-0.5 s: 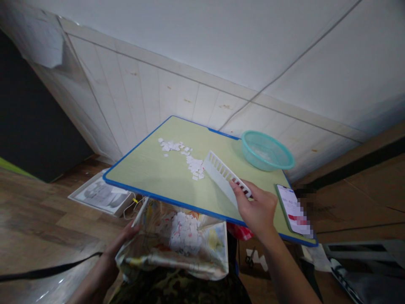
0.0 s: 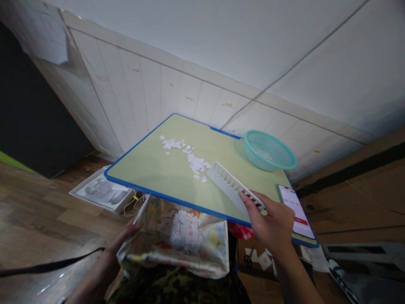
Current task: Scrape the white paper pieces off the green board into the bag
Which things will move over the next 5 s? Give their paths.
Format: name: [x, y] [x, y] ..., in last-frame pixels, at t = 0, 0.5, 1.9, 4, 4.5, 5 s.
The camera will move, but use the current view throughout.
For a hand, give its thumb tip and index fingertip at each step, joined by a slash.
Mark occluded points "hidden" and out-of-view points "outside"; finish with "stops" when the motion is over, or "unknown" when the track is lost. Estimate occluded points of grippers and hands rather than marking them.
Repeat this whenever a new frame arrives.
white slotted plastic scraper: [234, 188] [222, 184] [224, 213] [177, 197] [205, 197] [219, 189]
patterned open bag: hidden hidden [177, 238] [162, 238] [170, 238] [176, 237]
right hand: [245, 197]/[242, 195] [235, 191]/[232, 190] [241, 219]/[236, 217] [188, 219]/[179, 205] [213, 226]/[203, 207] [236, 208]/[227, 196]

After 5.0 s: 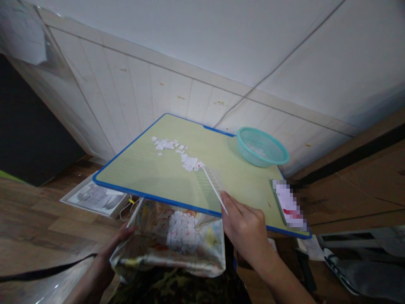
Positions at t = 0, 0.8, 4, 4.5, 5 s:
white slotted plastic scraper: [213, 187] [223, 176] [219, 175] [221, 177] [218, 178]
right hand: [230, 206]/[221, 195] [233, 180]/[229, 178] stops

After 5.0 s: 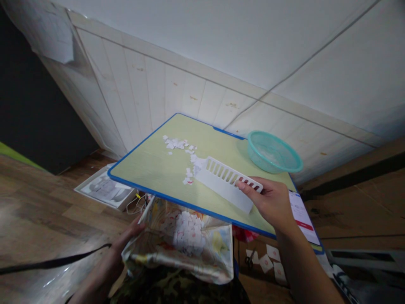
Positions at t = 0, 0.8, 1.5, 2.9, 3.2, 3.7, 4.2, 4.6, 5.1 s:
white slotted plastic scraper: [228, 182] [232, 181] [220, 173] [224, 198] [226, 200] [226, 193] [215, 200] [213, 204] [232, 191]
right hand: [241, 183]/[239, 182] [244, 185]/[241, 182] [229, 176]/[226, 173] [235, 208]/[227, 204] [239, 209]/[233, 206] [238, 205]/[232, 201] [228, 208]/[220, 205] [225, 208]/[216, 206] [245, 202]/[240, 200]

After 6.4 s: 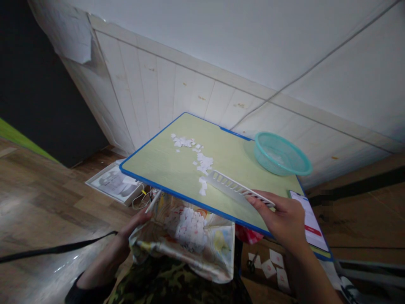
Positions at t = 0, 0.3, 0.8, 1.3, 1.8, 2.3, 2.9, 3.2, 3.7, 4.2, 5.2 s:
white slotted plastic scraper: [239, 190] [241, 193] [243, 194] [235, 194] [235, 190] [239, 195] [246, 190] [239, 198] [240, 214] [248, 192] [237, 185]
right hand: [252, 198]/[247, 195] [254, 202]/[250, 199] [256, 203]/[251, 200] [250, 202]/[244, 200] [249, 199]/[244, 196] [253, 202]/[247, 199] [257, 199]/[254, 196] [253, 205]/[248, 201] [254, 222]/[245, 218] [260, 205]/[256, 201] [252, 192]/[247, 188]

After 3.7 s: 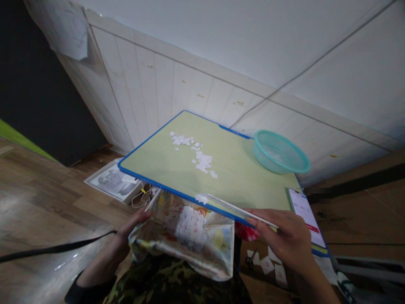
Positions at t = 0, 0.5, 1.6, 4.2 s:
white slotted plastic scraper: [239, 212] [247, 190] [236, 183] [232, 182]
right hand: [253, 220]/[244, 216] [259, 203]/[255, 199] [251, 190]/[246, 186] [246, 188]/[241, 185]

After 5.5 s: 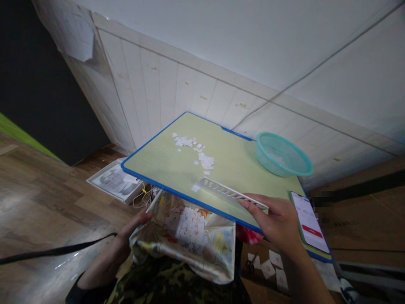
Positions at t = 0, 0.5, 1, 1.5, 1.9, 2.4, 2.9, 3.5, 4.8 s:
white slotted plastic scraper: [229, 197] [216, 176] [230, 194] [227, 211] [230, 200] [217, 203] [226, 220] [226, 207] [230, 178]
pile of white paper pieces: [198, 152] [198, 152] [198, 152] [198, 152] [198, 152] [198, 152] [195, 149] [197, 150] [192, 146]
right hand: [244, 200]/[238, 198] [230, 184]/[224, 181] [242, 203]/[236, 200] [239, 216]/[233, 213] [245, 204]/[242, 201] [224, 159]/[225, 173] [209, 175]/[207, 170] [217, 167]/[214, 166] [228, 144]/[235, 156]

